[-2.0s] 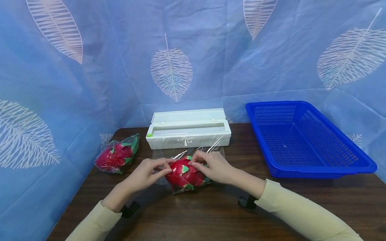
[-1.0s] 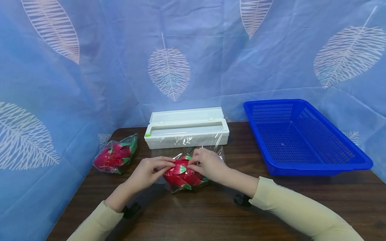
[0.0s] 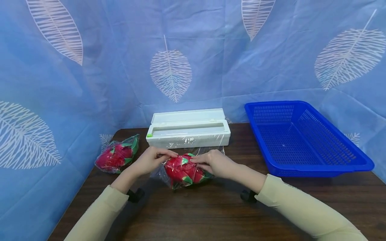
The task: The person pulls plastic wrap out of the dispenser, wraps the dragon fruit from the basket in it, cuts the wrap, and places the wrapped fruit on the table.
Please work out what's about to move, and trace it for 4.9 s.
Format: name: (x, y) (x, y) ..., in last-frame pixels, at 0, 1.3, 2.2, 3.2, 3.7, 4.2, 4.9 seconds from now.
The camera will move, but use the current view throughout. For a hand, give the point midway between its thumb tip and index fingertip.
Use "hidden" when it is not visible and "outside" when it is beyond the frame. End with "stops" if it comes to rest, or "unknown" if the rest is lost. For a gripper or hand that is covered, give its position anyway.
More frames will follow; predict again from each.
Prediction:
red and green dragon fruit: (186, 170) (188, 155) (190, 151) stops
sheet of clear plastic wrap: (189, 160) (188, 153) (189, 150) (186, 151) (185, 151) (187, 151) (189, 150)
left hand: (178, 156) (184, 152) (186, 149) (172, 151) (159, 155) (171, 141) (178, 149)
right hand: (198, 164) (197, 143) (209, 141) (195, 150) stops

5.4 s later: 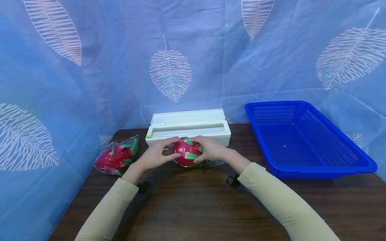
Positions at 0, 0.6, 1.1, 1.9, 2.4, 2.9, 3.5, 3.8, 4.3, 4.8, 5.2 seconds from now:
left hand: (185, 148) (186, 151) (186, 151) (187, 150) (185, 152) (169, 144) (154, 139) stops
right hand: (195, 151) (214, 150) (226, 150) (214, 148) (213, 147) (201, 135) (186, 129) (181, 128) (173, 128) (167, 133) (160, 137)

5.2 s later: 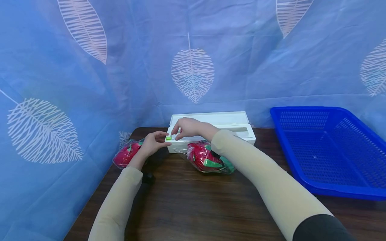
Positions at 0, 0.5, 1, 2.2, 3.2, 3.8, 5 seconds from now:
small green slide cutter: (169, 139) (169, 139) (169, 139) (168, 138) (168, 138) (176, 138) (178, 138)

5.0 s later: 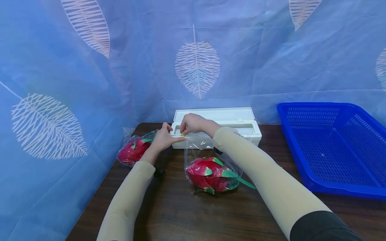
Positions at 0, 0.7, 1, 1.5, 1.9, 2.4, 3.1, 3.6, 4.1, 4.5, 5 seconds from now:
small green slide cutter: (182, 135) (184, 134) (185, 134) (187, 134) (193, 134) (207, 134) (210, 134) (209, 134) (212, 134) (218, 133) (234, 133)
right hand: (187, 135) (189, 135) (190, 135) (192, 135) (197, 134) (212, 134) (214, 135) (214, 135) (216, 135) (223, 134) (239, 134)

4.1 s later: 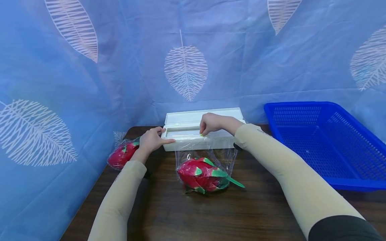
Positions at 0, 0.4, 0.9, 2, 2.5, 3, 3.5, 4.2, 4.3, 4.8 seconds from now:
small green slide cutter: (202, 135) (208, 134) (223, 133) (239, 133) (245, 132) hidden hidden hidden hidden (247, 134)
left hand: (174, 136) (174, 136) (174, 135) (173, 136) (172, 135) (173, 136) (176, 139) (170, 141) (170, 142) (168, 153)
right hand: (207, 135) (213, 135) (228, 134) (245, 134) (251, 132) (249, 134) (242, 138) (242, 136) (243, 138) (245, 154)

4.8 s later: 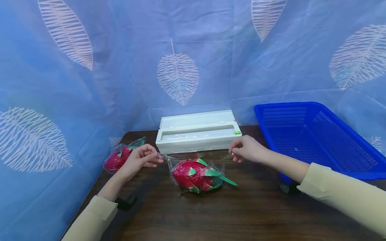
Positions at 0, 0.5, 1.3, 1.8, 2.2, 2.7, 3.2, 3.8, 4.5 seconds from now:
sheet of clear plastic wrap: (197, 170) (195, 175) (196, 177) stops
left hand: (162, 155) (165, 178) (178, 172) (177, 174) (188, 170) (192, 173) (179, 168) (178, 172) (177, 171)
right hand: (235, 154) (232, 180) (227, 185) (226, 184) (207, 173) (200, 178) (216, 170) (220, 179) (221, 180)

